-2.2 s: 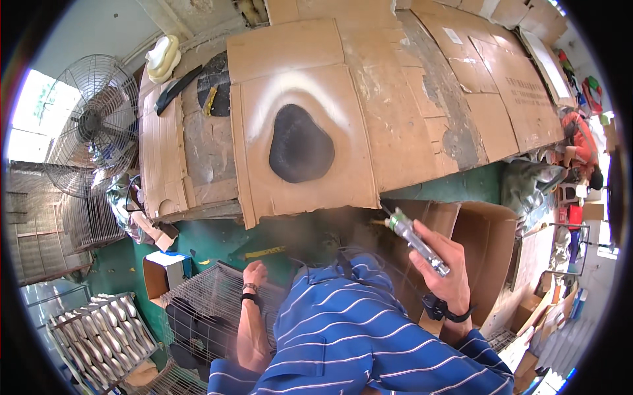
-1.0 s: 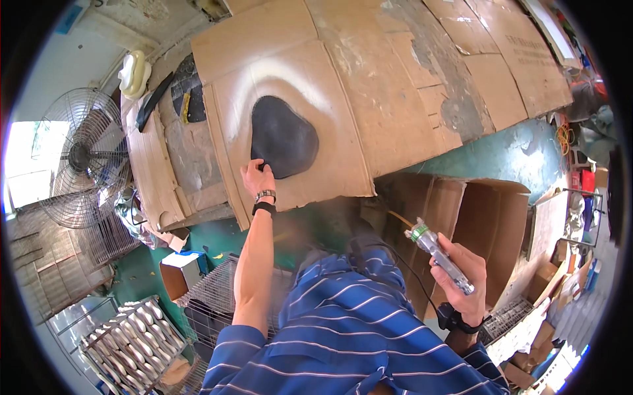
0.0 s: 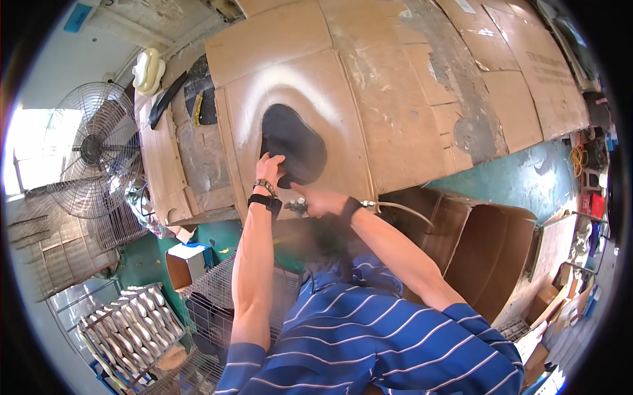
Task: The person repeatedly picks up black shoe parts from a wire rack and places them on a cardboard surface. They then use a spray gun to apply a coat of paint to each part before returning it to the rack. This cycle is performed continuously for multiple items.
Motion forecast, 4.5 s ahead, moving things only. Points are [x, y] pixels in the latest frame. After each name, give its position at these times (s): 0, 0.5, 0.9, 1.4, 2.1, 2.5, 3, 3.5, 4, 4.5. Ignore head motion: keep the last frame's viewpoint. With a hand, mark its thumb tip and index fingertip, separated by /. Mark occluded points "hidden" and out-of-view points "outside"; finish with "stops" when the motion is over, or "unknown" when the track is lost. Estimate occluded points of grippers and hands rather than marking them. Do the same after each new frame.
metal spray gun: [300, 205] [305, 192] [312, 207] [321, 260] [285, 306] [294, 309] [292, 310] [340, 279] [377, 270] [350, 309]
black pear-shaped piece: [292, 144] [250, 132] [201, 258] [241, 382] outside [314, 387] outside hidden hidden hidden
left hand: [281, 155]/[281, 154] [221, 155]/[223, 144] [207, 278]/[205, 270] [261, 384]/[257, 380] outside [333, 390]/[335, 383] outside outside [243, 304]/[233, 292] [278, 279]/[278, 279]
right hand: [313, 211]/[297, 181] [317, 205]/[312, 173] [320, 218]/[308, 186] [333, 263]/[304, 247] [294, 311]/[269, 298] [301, 315]/[279, 300] [300, 311]/[274, 300] [353, 286]/[335, 258] [378, 285]/[382, 247] [350, 317]/[350, 291]

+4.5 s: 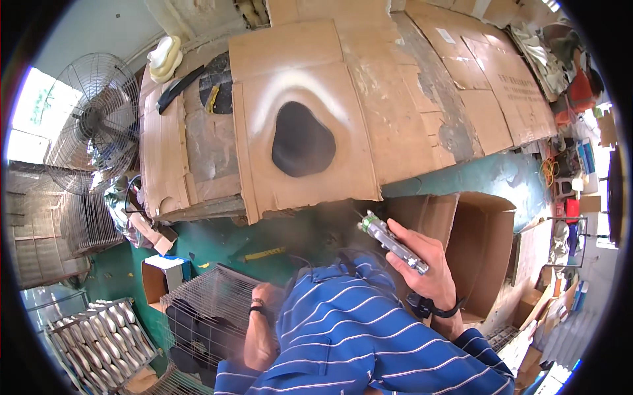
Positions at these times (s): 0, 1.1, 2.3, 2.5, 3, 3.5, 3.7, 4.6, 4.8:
metal spray gun: [394, 243] [406, 249] [428, 234] [425, 220] [440, 214] [364, 195] [317, 188] [305, 178] [308, 186]
black pear-shaped piece: [303, 140] [303, 140] [302, 140] [302, 139] [304, 136] [303, 137] [308, 133] [262, 120] [219, 190]
left hand: [269, 288]/[269, 288] [265, 267]/[266, 266] [283, 171]/[275, 167] [283, 171]/[275, 167] [284, 164]/[279, 159] [286, 142]/[280, 139] [291, 144]/[288, 144] [225, 145]/[228, 134] [209, 240]/[206, 232]
right hand: [393, 257]/[394, 219] [408, 257]/[409, 226] [436, 252]/[428, 212] [435, 242]/[425, 200] [440, 227]/[440, 196] [370, 208]/[361, 178] [329, 194]/[313, 168] [318, 187]/[312, 160] [319, 193]/[306, 166]

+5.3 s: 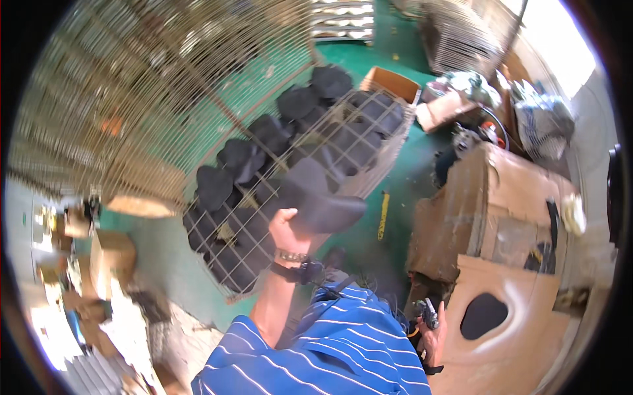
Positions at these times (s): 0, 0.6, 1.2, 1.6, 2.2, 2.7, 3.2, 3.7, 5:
metal spray gun: [427, 313] [406, 279] [407, 282] [449, 344] [445, 391] outside [448, 394] outside [455, 321]
black pear-shaped piece: [316, 198] [184, 207] [194, 225] stops
left hand: [290, 212]/[297, 201] [172, 227]/[172, 222] [221, 221]/[213, 226] [356, 213]/[359, 205] [361, 233]/[361, 229] [373, 236]/[374, 235] [402, 225]/[402, 225] [410, 239]/[410, 242] [487, 297]/[487, 294]
right hand: [423, 325]/[443, 302] [403, 291]/[414, 262] [402, 290]/[418, 266] [437, 356]/[462, 339] [437, 392]/[454, 391] outside [441, 392]/outside outside [447, 329]/[464, 323]

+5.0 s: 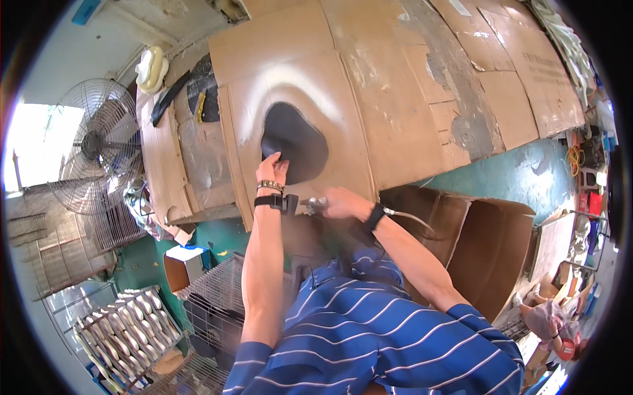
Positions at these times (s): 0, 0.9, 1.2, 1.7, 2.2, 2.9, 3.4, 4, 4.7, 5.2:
metal spray gun: [315, 204] [316, 208] [308, 240] [289, 276] [283, 294] [388, 274] [406, 249] [402, 252] [418, 289] [434, 283]
black pear-shaped piece: [293, 142] [193, 197] [233, 346] [324, 388] [359, 380] stops
left hand: [277, 153]/[274, 153] [195, 234]/[194, 233] [255, 362]/[251, 358] [342, 389]/[339, 388] [340, 357]/[341, 368] [309, 305]/[308, 299] [294, 282]/[293, 277] [286, 274]/[283, 267] [273, 181]/[270, 177] [280, 177]/[273, 171]
right hand: [328, 211]/[314, 181] [323, 215]/[310, 187] [320, 241]/[287, 226] [300, 279]/[273, 271] [292, 300]/[267, 286] [386, 284]/[383, 255] [402, 262]/[404, 232] [399, 268]/[401, 236] [416, 301]/[420, 272] [430, 295]/[437, 263]

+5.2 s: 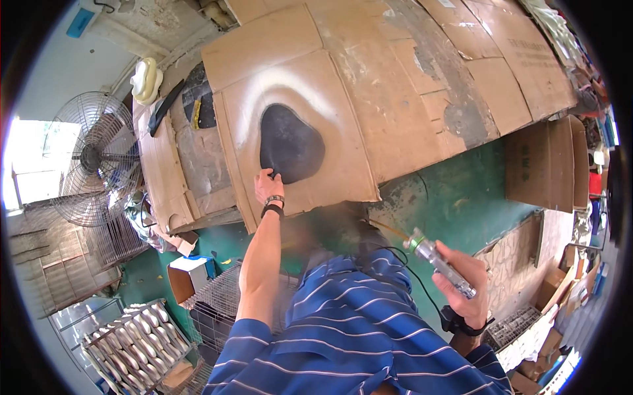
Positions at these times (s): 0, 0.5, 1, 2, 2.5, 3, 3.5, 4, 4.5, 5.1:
metal spray gun: [439, 264] [394, 232] [314, 170] [310, 215] [288, 236] [305, 235] [319, 231] [394, 255] [362, 268] [370, 287]
black pear-shaped piece: [291, 144] [290, 143] [266, 114] [251, 385] [339, 366] [342, 366] hidden hidden hidden hidden
left hand: [278, 178]/[271, 172] [272, 153]/[270, 152] [251, 125]/[251, 117] [275, 384]/[268, 382] [354, 358]/[361, 361] [358, 361]/[356, 363] [299, 334]/[293, 334] [273, 266]/[272, 261] [282, 277]/[284, 278] [276, 263]/[277, 259]
right hand: [436, 277]/[441, 243] [394, 246]/[388, 211] [322, 185]/[323, 163] [320, 220]/[295, 205] [300, 240]/[275, 228] [316, 239]/[289, 225] [335, 236]/[310, 217] [391, 269]/[392, 235] [360, 279]/[361, 249] [370, 297]/[370, 268]

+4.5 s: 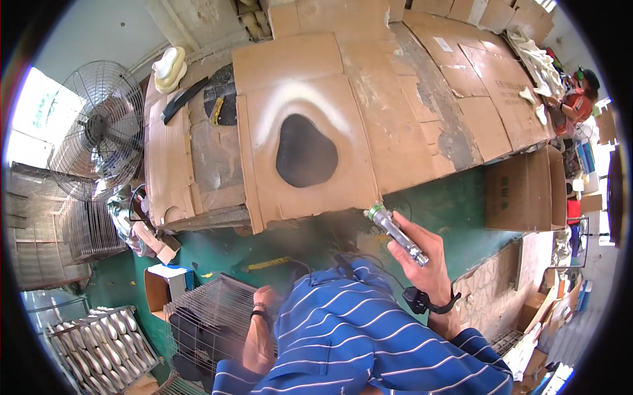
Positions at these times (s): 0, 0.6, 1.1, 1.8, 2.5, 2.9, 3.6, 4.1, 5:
metal spray gun: [397, 234] [401, 255] [417, 248] [447, 232] [368, 203] [321, 181] [332, 192] [330, 221] [316, 235]
black pear-shaped piece: [306, 152] [306, 152] [306, 152] [306, 152] [307, 151] [302, 131] [218, 274] [247, 386] [289, 381]
left hand: [274, 288]/[276, 289] [271, 272]/[271, 269] [276, 278]/[275, 273] [279, 196]/[273, 193] [282, 164]/[277, 163] [270, 133]/[272, 128] [224, 295]/[216, 282] [256, 388]/[247, 387] [304, 374]/[304, 375]
right hand: [393, 246]/[398, 215] [400, 267]/[402, 235] [416, 253]/[418, 226] [443, 246]/[444, 217] [373, 215]/[363, 192] [331, 191]/[328, 167] [338, 203]/[326, 179] [340, 225]/[322, 213] [327, 240]/[307, 227]

